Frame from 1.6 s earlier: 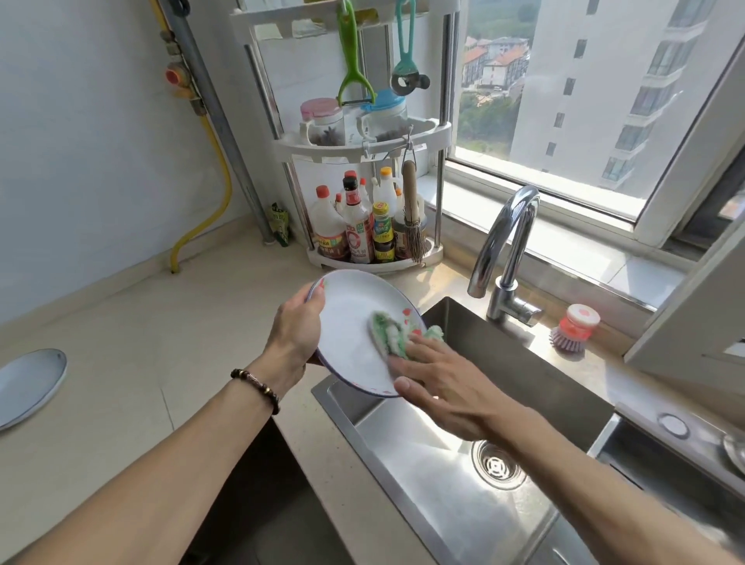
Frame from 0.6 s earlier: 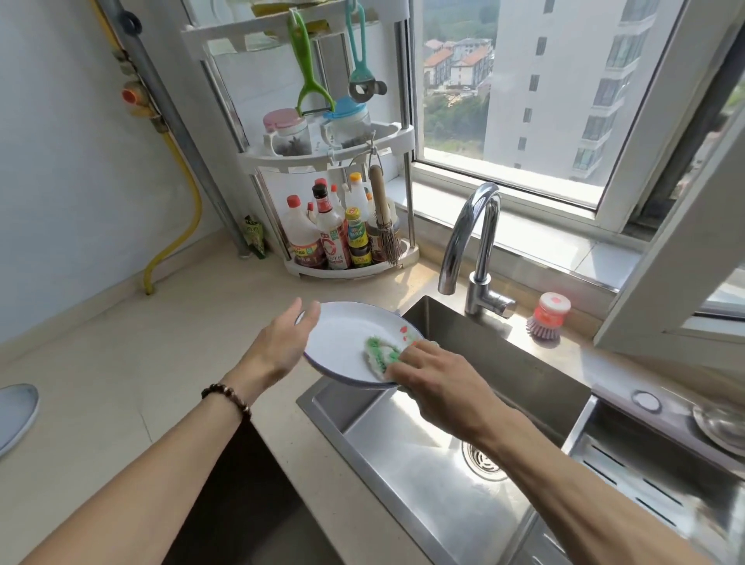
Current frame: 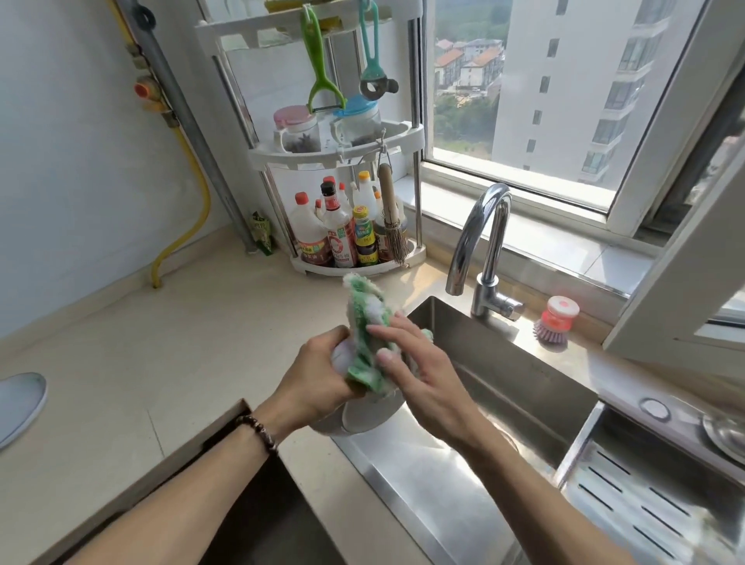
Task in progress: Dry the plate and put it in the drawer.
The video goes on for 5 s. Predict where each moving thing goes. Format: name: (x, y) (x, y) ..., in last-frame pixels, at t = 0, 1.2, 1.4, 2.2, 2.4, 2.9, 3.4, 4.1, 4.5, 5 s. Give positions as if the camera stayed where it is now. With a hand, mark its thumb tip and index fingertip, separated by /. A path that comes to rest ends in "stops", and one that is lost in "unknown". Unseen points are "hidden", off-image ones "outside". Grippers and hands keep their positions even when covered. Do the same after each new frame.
white plate with red flowers: (361, 390) (346, 370) (369, 352) (349, 364) (361, 357) (344, 355) (362, 366) (343, 342) (350, 333) (344, 369)
green and white dishcloth: (367, 330) (368, 295) (422, 340) (375, 291) (397, 295) (376, 283) (415, 302) (380, 288) (402, 343) (385, 301)
left hand: (377, 389)/(367, 356) (375, 356)/(357, 336) (376, 361)/(360, 321) (379, 351)/(365, 320) (380, 358)/(367, 323) (371, 353)/(355, 321) (379, 369)/(373, 314) (361, 349)/(342, 309) (356, 342)/(328, 302) (358, 360)/(361, 318)
right hand: (376, 351)/(366, 319) (362, 318)/(352, 290) (413, 302)/(394, 322) (369, 315)/(356, 283) (400, 291)/(381, 270) (367, 303)/(357, 273) (410, 279)/(402, 307) (381, 273)/(358, 265) (398, 293)/(374, 316) (372, 278)/(366, 299)

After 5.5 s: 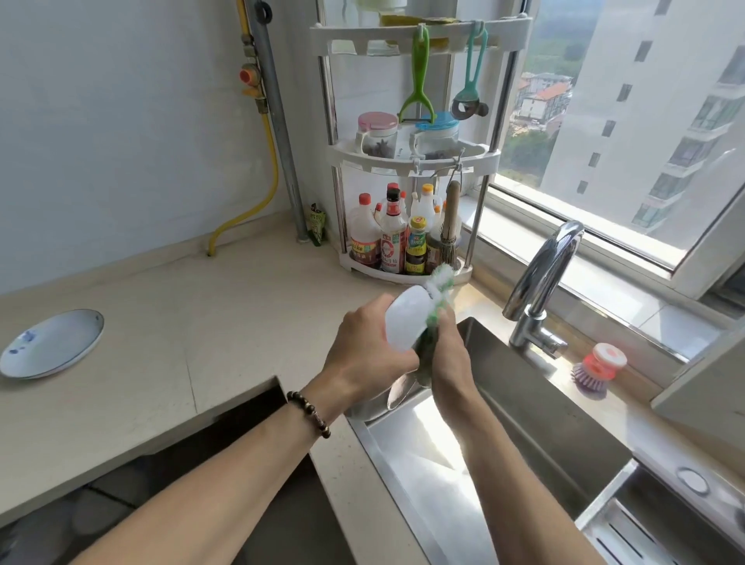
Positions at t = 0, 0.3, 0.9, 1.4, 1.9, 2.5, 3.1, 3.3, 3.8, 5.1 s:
white plate with red flowers: (403, 347) (391, 356) (403, 376) (401, 371) (390, 352) (414, 359) (402, 370) (399, 358) (377, 344) (82, 476)
green and white dishcloth: (438, 301) (422, 306) (460, 330) (443, 301) (426, 286) (473, 335) (443, 310) (444, 304) (411, 311) (210, 356)
left hand: (418, 353)/(407, 317) (410, 362)/(401, 323) (421, 374)/(407, 331) (421, 373)/(418, 333) (411, 357)/(402, 320) (426, 379)/(412, 320) (421, 368)/(416, 327) (417, 364)/(412, 317) (394, 334)/(378, 300) (79, 490)/(58, 417)
right hand: (435, 299)/(412, 289) (422, 300)/(399, 295) (462, 310)/(454, 335) (441, 321)/(429, 289) (424, 311)/(422, 273) (474, 314)/(463, 335) (444, 308)/(426, 285) (449, 300)/(426, 284) (402, 340)/(405, 299) (200, 365)/(192, 346)

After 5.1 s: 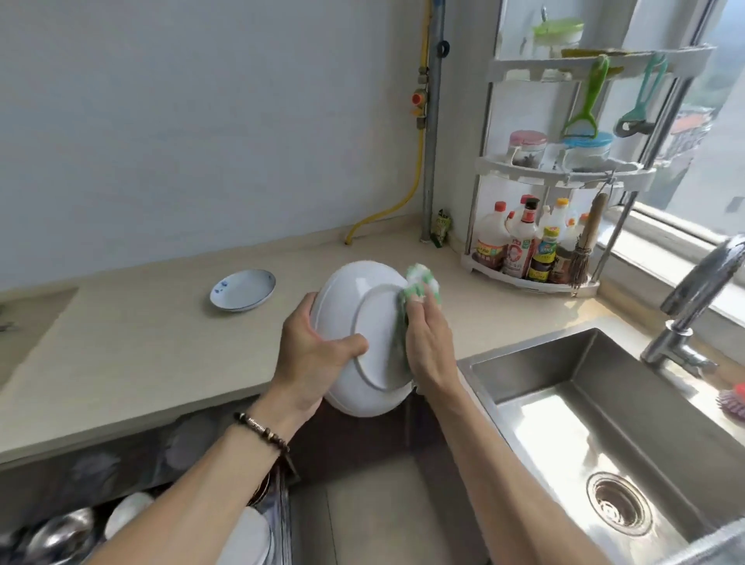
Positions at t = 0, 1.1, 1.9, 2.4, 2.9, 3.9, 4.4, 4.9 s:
white plate with red flowers: (365, 338) outside outside outside outside outside outside outside
green and white dishcloth: (418, 291) (117, 413) outside outside outside outside outside (171, 480)
left hand: (368, 344)/(352, 300) (104, 490)/(94, 463) outside outside outside outside outside (117, 479)/(120, 464)
right hand: (415, 294)/(401, 283) (122, 409)/(110, 406) outside outside outside outside outside (161, 443)/(176, 460)

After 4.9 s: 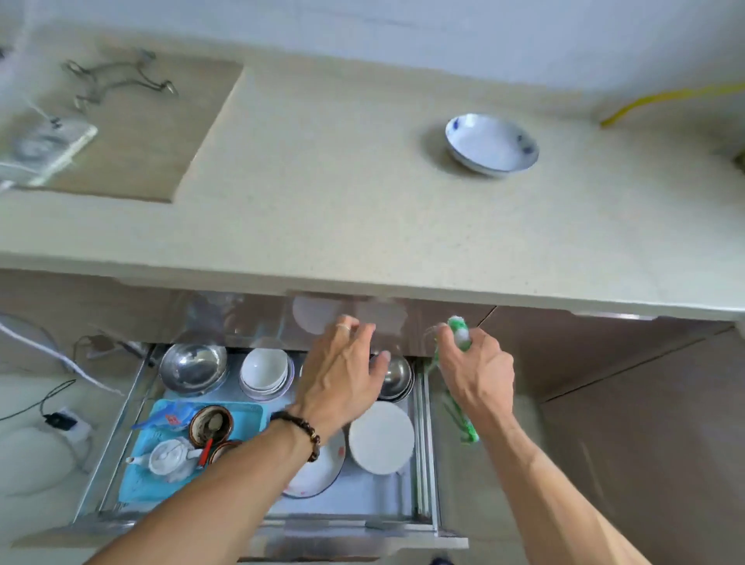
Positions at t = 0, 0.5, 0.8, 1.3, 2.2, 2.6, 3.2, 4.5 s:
white plate with blue flowers: (491, 144) (491, 144) (499, 137) (509, 145) outside outside outside outside
green and white dishcloth: (458, 375) (584, 213) (550, 173) (563, 172) outside outside outside outside
left hand: (386, 346)/(372, 323) (503, 178)/(474, 141) (498, 144)/(468, 134) (513, 156)/(484, 135) outside outside outside outside
right hand: (451, 320)/(453, 348) (578, 158)/(585, 176) (537, 142)/(549, 142) (566, 156)/(558, 142) outside outside outside outside

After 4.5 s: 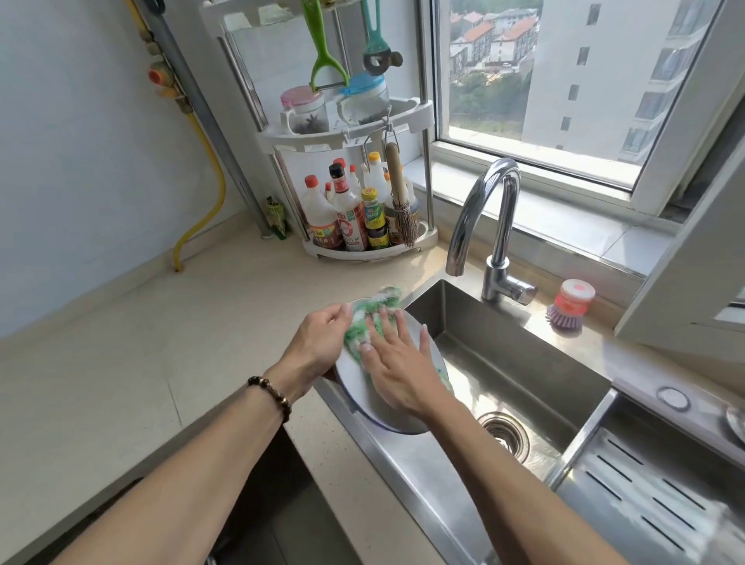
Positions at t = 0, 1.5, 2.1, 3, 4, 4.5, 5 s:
white plate with blue flowers: (387, 366) (364, 314) (373, 320) (376, 327) (384, 315) (370, 328) (367, 335)
green and white dishcloth: (372, 323) (378, 343) (394, 353) (404, 348) (385, 337) (392, 350) (395, 354)
left hand: (347, 301)/(366, 320) (320, 271)/(334, 274) (330, 275)/(342, 271) (327, 284)/(342, 300) (347, 312)/(345, 292) (334, 312)/(346, 295) (323, 322)/(332, 312)
right hand: (360, 341)/(362, 310) (346, 396)/(349, 363) (385, 359)/(393, 403) (394, 407)/(384, 332) (384, 366)/(362, 350) (422, 393)/(378, 332) (399, 405)/(372, 351)

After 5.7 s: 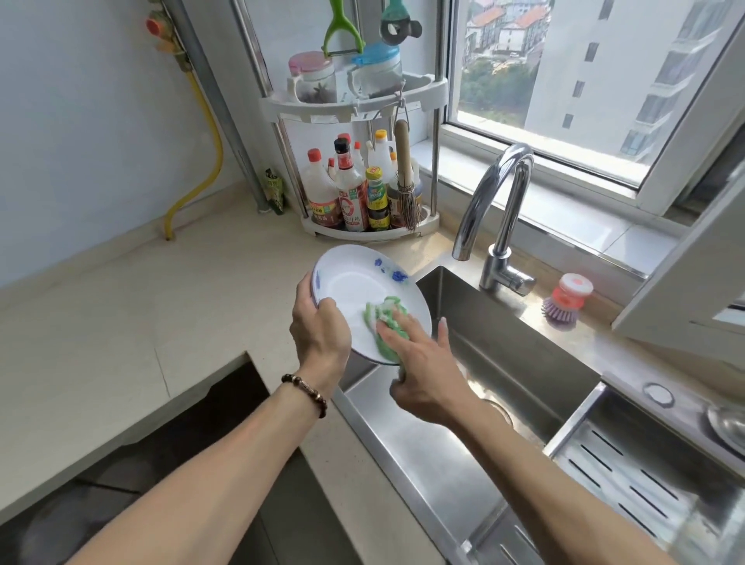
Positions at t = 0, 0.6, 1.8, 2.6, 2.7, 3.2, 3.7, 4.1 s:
white plate with blue flowers: (370, 304) (367, 304) (369, 305) (359, 320) (382, 327) (376, 313) (386, 333) (386, 369)
green and white dishcloth: (389, 324) (378, 323) (374, 334) (371, 345) (357, 333) (403, 345) (426, 322) (410, 321)
left hand: (327, 302)/(324, 270) (320, 296)/(328, 271) (321, 283)/(331, 269) (309, 285)/(325, 275) (329, 293)/(349, 287) (328, 282)/(342, 278) (374, 356)/(391, 339) (411, 361)/(404, 325)
right hand: (400, 369)/(372, 310) (374, 399)/(367, 315) (382, 344)/(359, 330) (371, 387)/(357, 353) (354, 369)/(337, 340) (406, 379)/(396, 361) (420, 349)/(413, 330) (416, 298)/(395, 284)

